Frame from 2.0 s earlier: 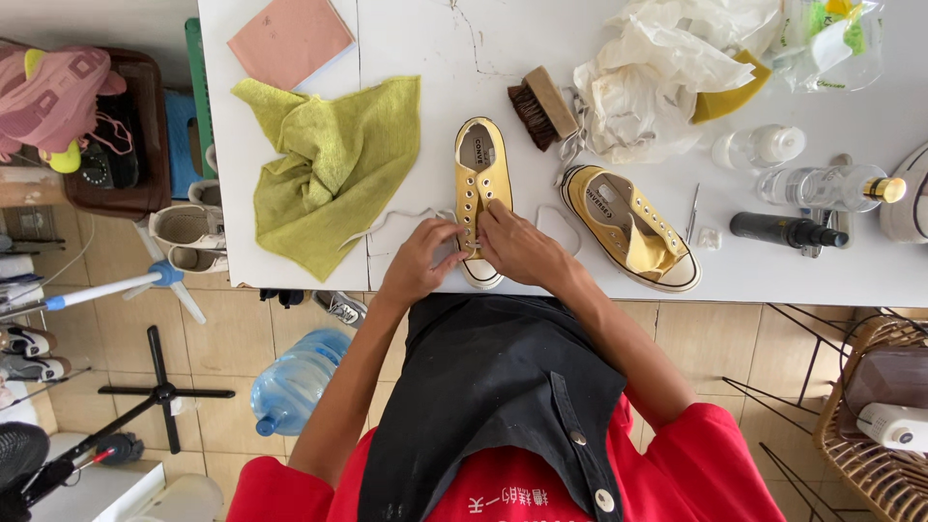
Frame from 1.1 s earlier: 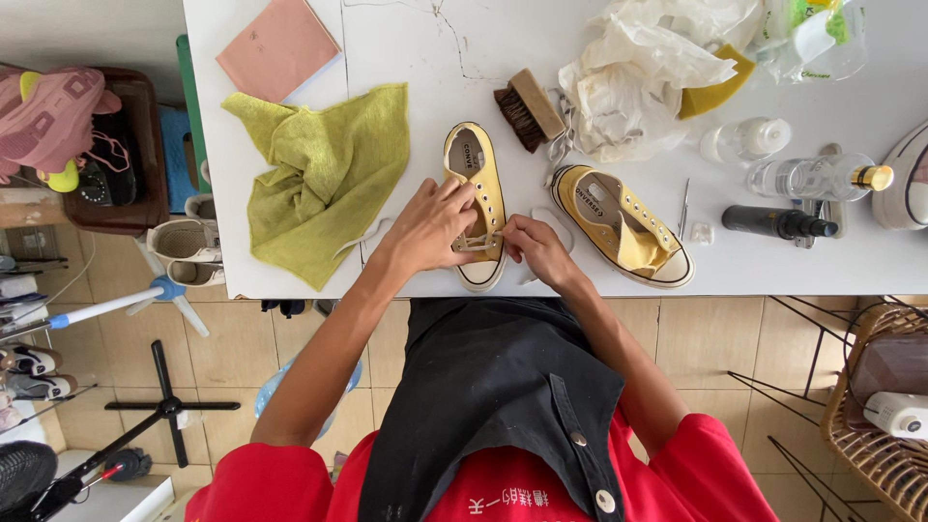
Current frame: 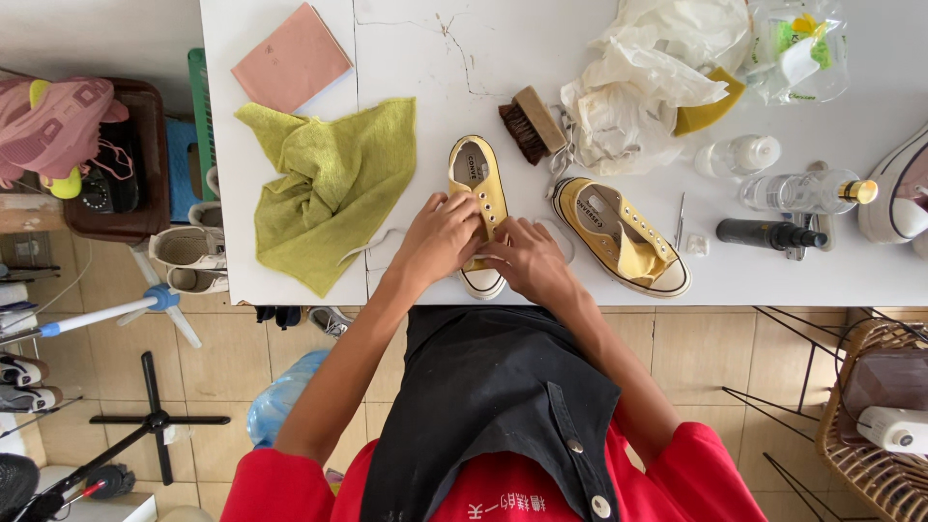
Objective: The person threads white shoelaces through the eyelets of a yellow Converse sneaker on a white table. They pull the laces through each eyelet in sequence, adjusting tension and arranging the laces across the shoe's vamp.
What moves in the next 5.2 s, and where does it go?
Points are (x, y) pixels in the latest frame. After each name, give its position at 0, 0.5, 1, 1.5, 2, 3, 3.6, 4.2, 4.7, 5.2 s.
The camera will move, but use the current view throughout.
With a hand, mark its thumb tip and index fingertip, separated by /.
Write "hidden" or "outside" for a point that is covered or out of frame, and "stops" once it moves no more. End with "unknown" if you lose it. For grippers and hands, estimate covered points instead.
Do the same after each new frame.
white shoelace: (483, 255) (487, 252) (486, 258) (478, 256) (485, 253) (487, 251) (477, 251) (475, 249) (466, 253) (455, 273)
left hand: (485, 238)/(472, 233) (483, 247)/(471, 246) (474, 247)/(467, 242) (473, 244)/(470, 239) (480, 255)/(492, 230) (483, 245)/(470, 237) (462, 241)/(450, 239) (443, 244)/(439, 257) (444, 247)/(442, 258) (406, 278)/(395, 302)
right hand: (484, 261)/(486, 253) (498, 251)/(502, 247) (483, 270)/(499, 235) (488, 264)/(478, 237) (488, 263)/(494, 246) (485, 265)/(493, 243) (485, 266)/(487, 245) (523, 243)/(518, 234) (486, 245)/(496, 259) (503, 276)/(493, 270)

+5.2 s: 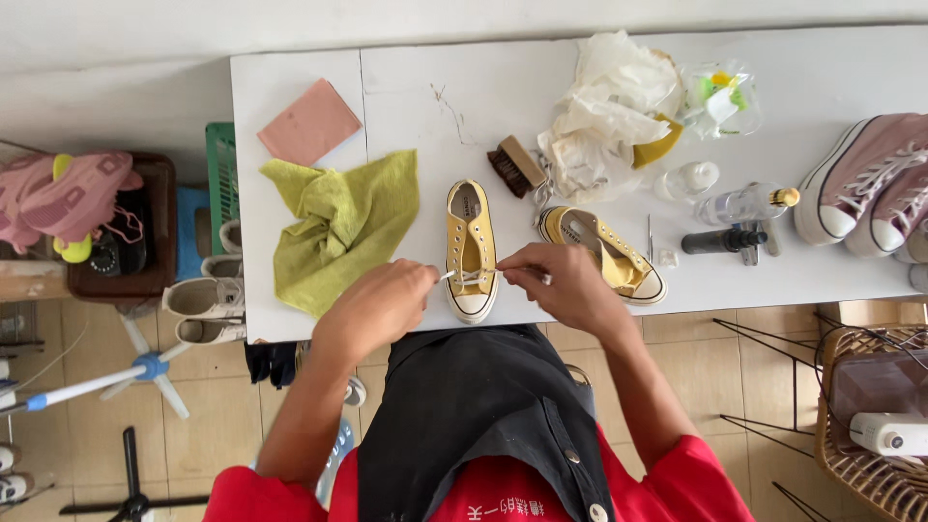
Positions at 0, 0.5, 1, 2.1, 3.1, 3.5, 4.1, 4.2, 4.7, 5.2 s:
white shoelace: (468, 278) (469, 350) (473, 381) (491, 366) (470, 281) (460, 272) (468, 278) (467, 277) (475, 300) (478, 314)
left hand: (426, 288)/(417, 309) (460, 159)/(446, 211) (535, 146)/(516, 94) (559, 158)/(512, 141) (451, 278)/(450, 284) (439, 278)/(438, 286) (453, 265)/(447, 283) (431, 272)/(439, 286) (493, 174)/(497, 137) (525, 155)/(505, 135)
right hand: (509, 276)/(501, 272) (561, 233)/(561, 191) (587, 102)/(585, 85) (644, 119)/(632, 125) (485, 272)/(494, 272) (483, 272)/(489, 271) (507, 252)/(495, 250) (518, 236)/(507, 241) (563, 135)/(564, 128) (589, 131)/(587, 124)

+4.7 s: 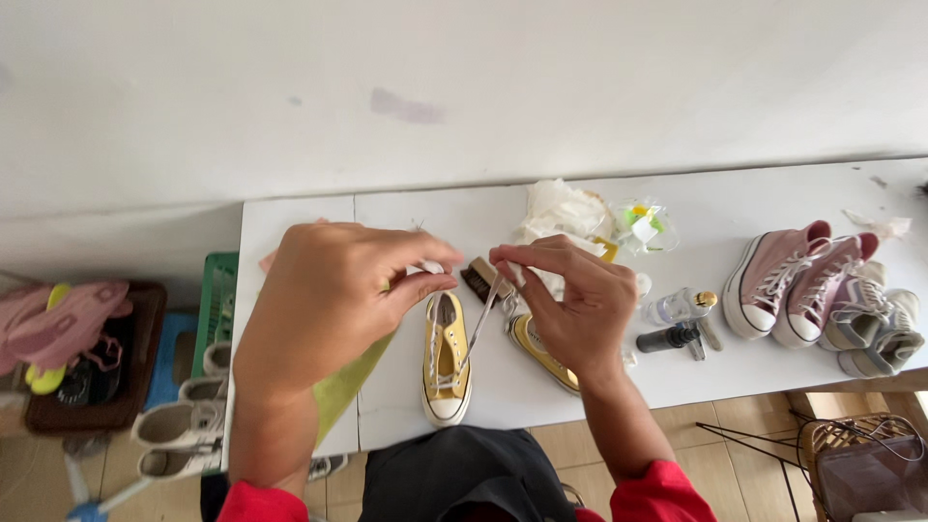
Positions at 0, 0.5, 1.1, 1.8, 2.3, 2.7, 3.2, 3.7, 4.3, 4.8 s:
left hand: (457, 285)/(457, 261) (474, 272)/(461, 261) (483, 286)/(471, 272) (409, 404)/(417, 399) (431, 371)/(427, 358) (414, 369)/(416, 369) (438, 377)/(423, 370) (404, 393)/(401, 375) (432, 374)/(425, 371) (439, 386)/(427, 380)
right hand: (503, 258)/(503, 255) (516, 256)/(515, 252) (528, 262)/(522, 261) (459, 358)/(458, 357) (439, 364)/(440, 363) (446, 384)/(454, 373) (451, 386)/(448, 373) (452, 375)/(458, 372) (466, 360)/(432, 346) (461, 361)/(451, 358)

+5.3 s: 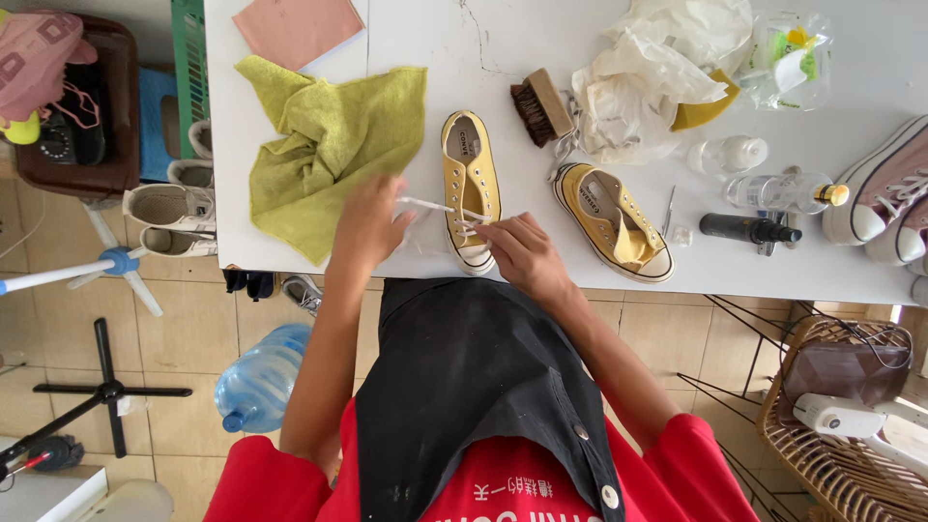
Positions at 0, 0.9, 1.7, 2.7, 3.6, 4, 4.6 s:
white shoelace: (464, 219) (472, 228) (480, 222) (490, 208) (478, 218) stops
left hand: (412, 209)/(403, 189) (489, 250)/(496, 215) (480, 207)/(474, 206) (476, 218)/(480, 191) (460, 226)/(459, 206) (465, 219)/(464, 207) (466, 228)/(464, 213)
right hand: (485, 239)/(472, 234) (483, 240)/(481, 236) (494, 193)/(484, 191) (604, 201)/(593, 201) (528, 212)/(527, 218) (514, 220)/(513, 217) (516, 215)/(527, 217)

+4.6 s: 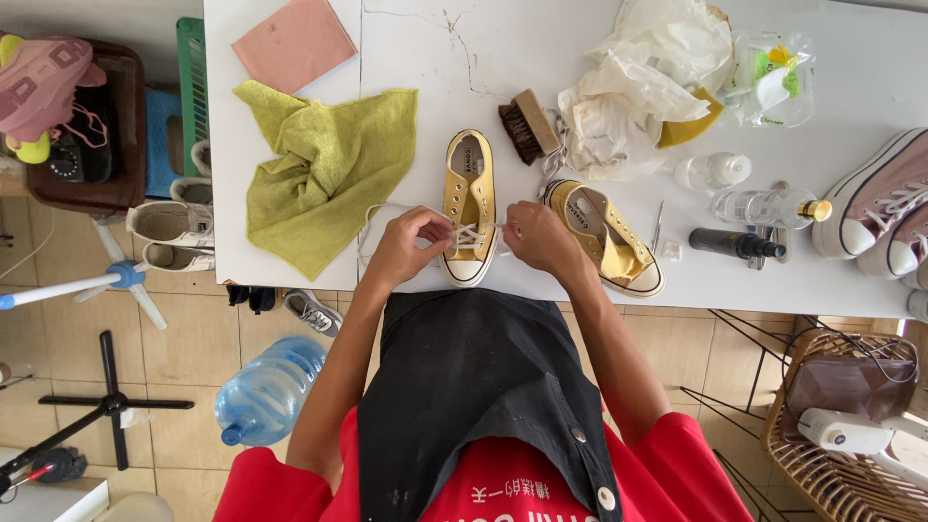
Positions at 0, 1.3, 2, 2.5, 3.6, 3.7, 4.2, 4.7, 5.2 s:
white shoelace: (467, 236) (460, 274) (461, 335) (461, 349) (456, 240) (457, 236) stops
left hand: (453, 243)/(451, 228) (372, 237)/(381, 310) (489, 190)/(460, 179) (501, 228)/(498, 196) (433, 239)/(430, 217) (446, 223)/(432, 202) (450, 227)/(441, 206) (442, 214)/(443, 204) (421, 205)/(423, 228)
right hand: (503, 230)/(514, 231) (533, 245)/(530, 235) (560, 136)/(556, 138) (581, 149)/(578, 146) (474, 222)/(474, 221) (469, 221)/(469, 219) (450, 212)/(450, 209) (456, 214)/(456, 211) (459, 229)/(463, 221)

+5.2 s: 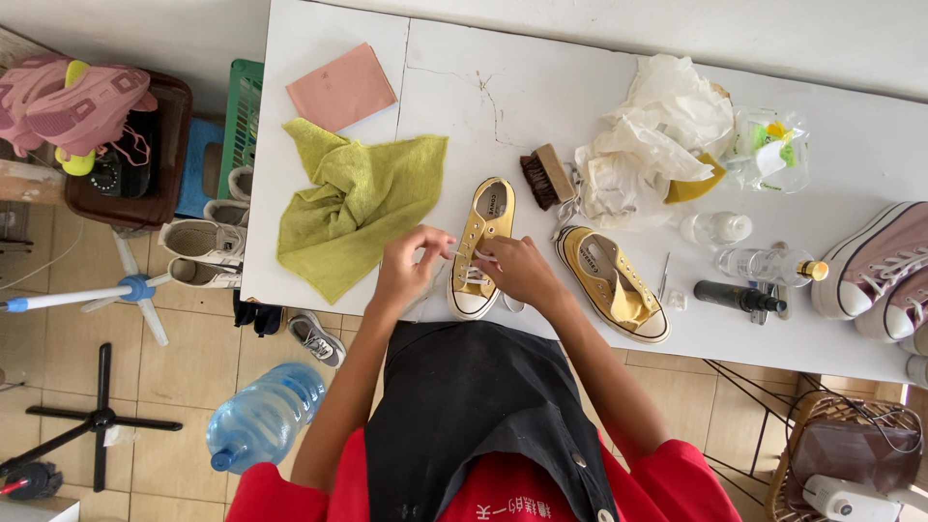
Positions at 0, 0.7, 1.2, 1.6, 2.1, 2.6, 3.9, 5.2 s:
left hand: (447, 238)/(447, 259) (408, 255)/(400, 279) (467, 247)/(458, 247) (413, 241)/(416, 244) (458, 257)/(455, 253) (468, 252)/(456, 251) (464, 257)/(463, 261) (481, 247)/(474, 252)
right hand: (478, 264)/(481, 257) (483, 279)/(491, 269) (501, 266)/(504, 258) (497, 268)/(500, 261) (471, 256)/(489, 261) (488, 246)/(472, 237) (541, 261)/(537, 264) (487, 235)/(499, 228)

